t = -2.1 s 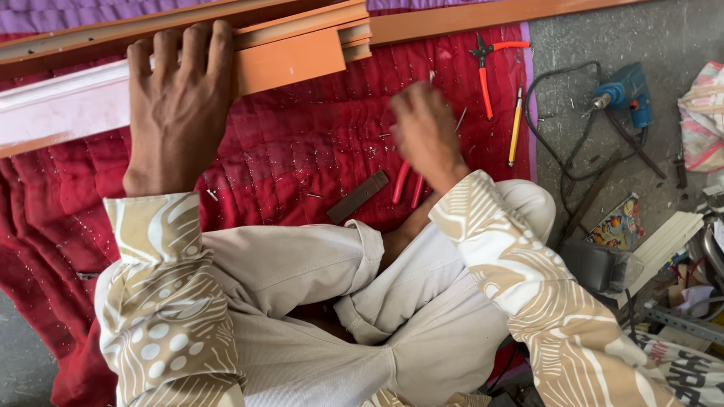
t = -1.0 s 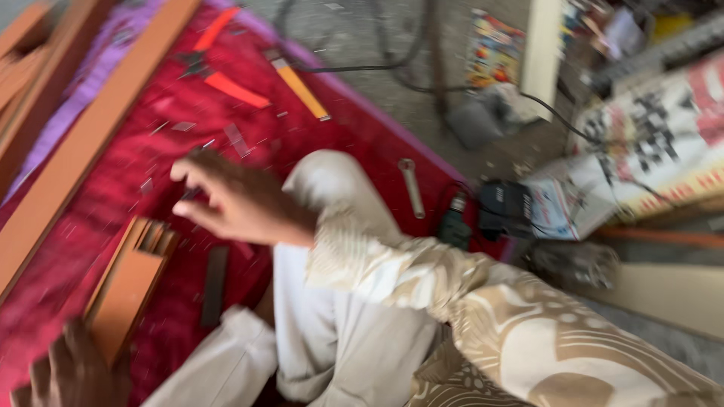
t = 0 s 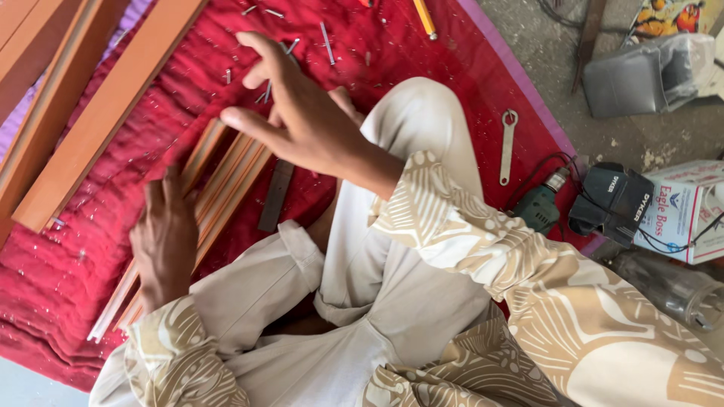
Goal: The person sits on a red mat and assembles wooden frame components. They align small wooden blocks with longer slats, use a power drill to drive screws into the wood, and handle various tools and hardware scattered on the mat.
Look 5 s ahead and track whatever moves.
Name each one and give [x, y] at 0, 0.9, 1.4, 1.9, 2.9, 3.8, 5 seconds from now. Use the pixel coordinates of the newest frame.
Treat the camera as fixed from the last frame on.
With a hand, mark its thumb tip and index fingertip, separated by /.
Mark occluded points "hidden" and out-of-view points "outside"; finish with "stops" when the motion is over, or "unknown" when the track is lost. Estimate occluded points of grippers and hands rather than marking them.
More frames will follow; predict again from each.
bundle of short orange slats: [181, 232] [192, 226] [191, 228] [190, 226] [201, 224] [186, 240] [186, 236]
left hand: [189, 190]/[170, 168] [198, 198]/[197, 164] [225, 190]/[196, 159] [253, 194]/[219, 156] [263, 199]/[196, 148] [239, 215]/[190, 176] [244, 213]/[189, 174]
right hand: [231, 118]/[250, 39] [282, 133]/[260, 104] [280, 126]/[264, 106] [288, 131]/[270, 111] [266, 105]/[251, 81] [269, 106]/[274, 100] [279, 110]/[287, 104]

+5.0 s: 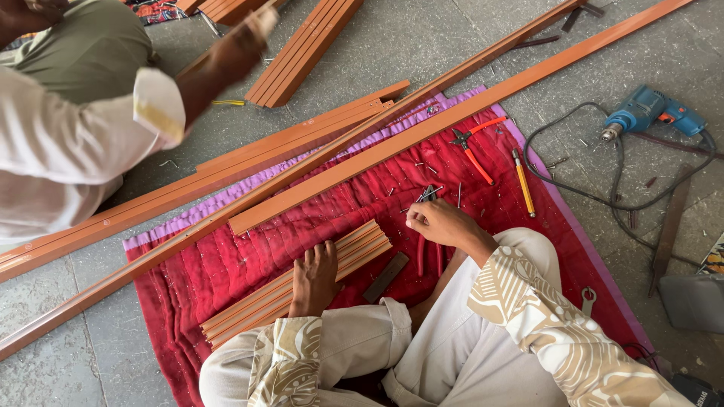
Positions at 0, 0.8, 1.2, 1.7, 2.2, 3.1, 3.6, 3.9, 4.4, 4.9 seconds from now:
bundle of short orange slats: [297, 285] [297, 287] [298, 288] [301, 287] [305, 292] [309, 305] [307, 305] [306, 304] [301, 303] [300, 302]
left hand: [343, 287]/[326, 242] [343, 287]/[328, 245] [346, 288]/[330, 245] [351, 285]/[333, 241] [362, 285]/[343, 238] [365, 280]/[359, 246] [363, 279]/[358, 246] [361, 282]/[356, 247] [361, 286]/[354, 247] [363, 288]/[354, 245]
right hand: [409, 222]/[415, 222] [410, 224]/[415, 224] [412, 223]/[417, 223] [417, 222]/[422, 222] [423, 221]/[427, 218] [349, 112]/[350, 61] [328, 130]/[299, 94] [325, 127]/[300, 97] [326, 119]/[339, 105] [340, 92]/[339, 86]

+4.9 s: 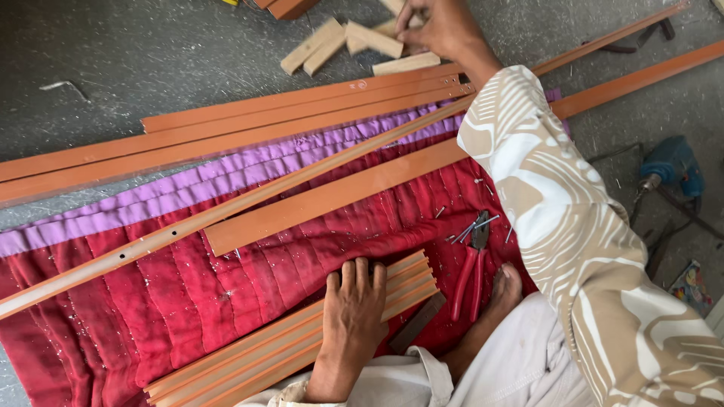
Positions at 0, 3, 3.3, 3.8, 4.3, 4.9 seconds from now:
bundle of short orange slats: [294, 336] [292, 344] [308, 352] [354, 349] [358, 362] [358, 362]
short orange channel slat: hidden hidden hidden [294, 312] [294, 315] [310, 336]
bunch of small wooden blocks: [368, 43] [431, 204] stops
handful of small wooden blocks: hidden hidden [482, 213] [530, 255] stops
small wooden block: hidden hidden hidden [410, 235] [408, 250] [427, 274]
left hand: [378, 321]/[375, 268] [372, 319]/[367, 265] [378, 301]/[355, 268] [352, 272]/[339, 266] [338, 277]/[322, 274] [382, 293]/[353, 290]

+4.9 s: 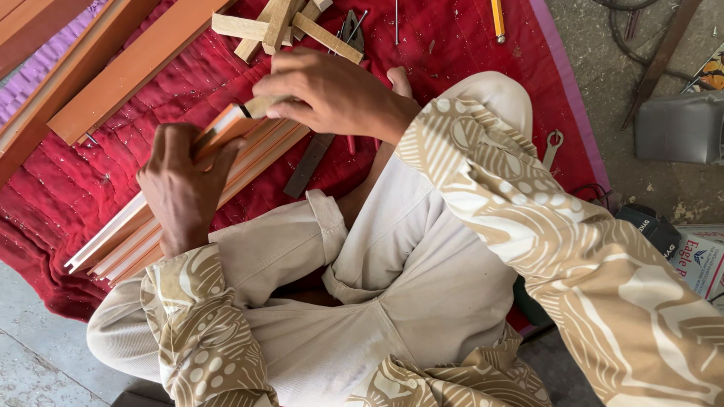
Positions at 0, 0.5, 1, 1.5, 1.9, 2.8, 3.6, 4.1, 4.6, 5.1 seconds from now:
short orange channel slat: [156, 190] [166, 210] [167, 214] [163, 215] [159, 217] [163, 215] [157, 225] [154, 228] [156, 227] [156, 222]
small wooden block: [267, 105] [280, 147] [280, 152] [282, 149] [280, 144] [276, 146] [262, 174] [250, 182] [251, 183] [243, 165]
left hand: [243, 142]/[201, 144] [277, 159]/[260, 144] [277, 164]/[263, 146] [281, 162]/[262, 145] [283, 159]/[264, 142] [282, 156]/[257, 137] [266, 172]/[255, 149] [255, 176]/[239, 159] [254, 175]/[240, 164] [240, 171]/[225, 152]
right hand: [271, 116]/[262, 94] [290, 163]/[279, 139] [291, 162]/[281, 138] [284, 165]/[268, 125] [307, 164]/[260, 69] [289, 96]/[246, 88] [283, 157]/[263, 184] [273, 159]/[263, 185] [270, 164]/[257, 186] [283, 129]/[228, 157]

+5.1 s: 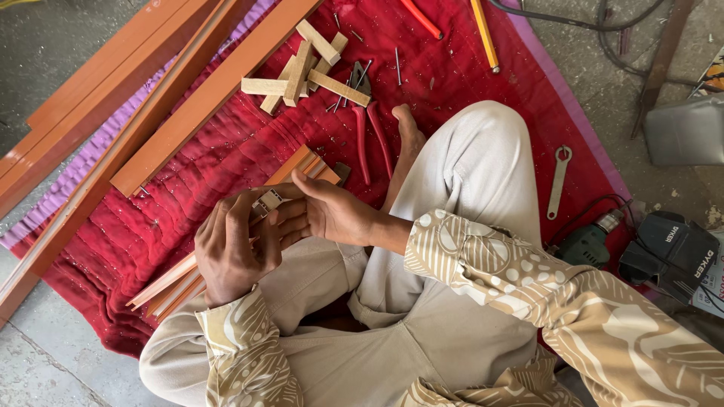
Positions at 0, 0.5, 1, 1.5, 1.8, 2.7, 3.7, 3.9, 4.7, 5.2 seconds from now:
short orange channel slat: [199, 256] [199, 264] [200, 262] [203, 253] [199, 223] [216, 214] stops
short orange channel slat: hidden hidden hidden hidden hidden hidden [200, 276] [208, 275] [221, 278] [219, 279]
small wooden block: [270, 201] [269, 212] [272, 204] [275, 196] [262, 141] hidden hidden hidden hidden hidden
small wooden block: hidden hidden hidden hidden hidden hidden [314, 202] [319, 216] [353, 208] [363, 208]
left hand: [268, 207]/[254, 191] [275, 203]/[261, 205] [275, 203]/[265, 207] [282, 196]/[255, 188] [251, 168]/[237, 158] [286, 134]/[273, 138] [276, 234]/[240, 243] [278, 237]/[252, 233] [318, 238]/[300, 221] [329, 238]/[318, 218]
right hand: [303, 168]/[258, 196] [293, 199]/[274, 206] [293, 202]/[275, 208] [314, 148]/[277, 183] [297, 113]/[288, 127] [350, 50]/[306, 67] [324, 202]/[315, 191] [324, 217]/[320, 208] [351, 226]/[349, 216] [359, 226]/[358, 217]

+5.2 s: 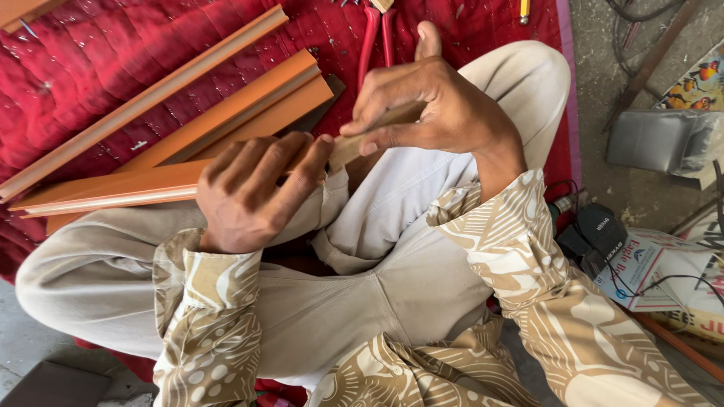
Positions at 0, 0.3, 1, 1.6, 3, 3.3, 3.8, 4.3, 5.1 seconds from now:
short orange channel slat: [170, 184] [170, 182] [176, 178] [168, 179] [112, 162] [113, 145] [108, 145] [155, 123] [155, 121]
small wooden block: [373, 133] [373, 131] [361, 128] [361, 126] hidden hidden [239, 85] hidden hidden
left hand: [325, 161]/[324, 130] [322, 159]/[325, 131] [318, 148]/[317, 129] [309, 144]/[315, 123] [294, 106]/[287, 114] [286, 101]/[266, 96] [243, 97]/[210, 91] [267, 66]/[232, 47] [232, 86]/[201, 45]
right hand: [365, 154]/[363, 143] [359, 152]/[362, 135] [328, 147]/[332, 117] [393, 59]/[307, 45] [322, 57]/[313, 110] [326, 50]/[265, 60] [354, 28]/[287, 34] [357, 24]/[304, 32] [289, 70]/[288, 28]

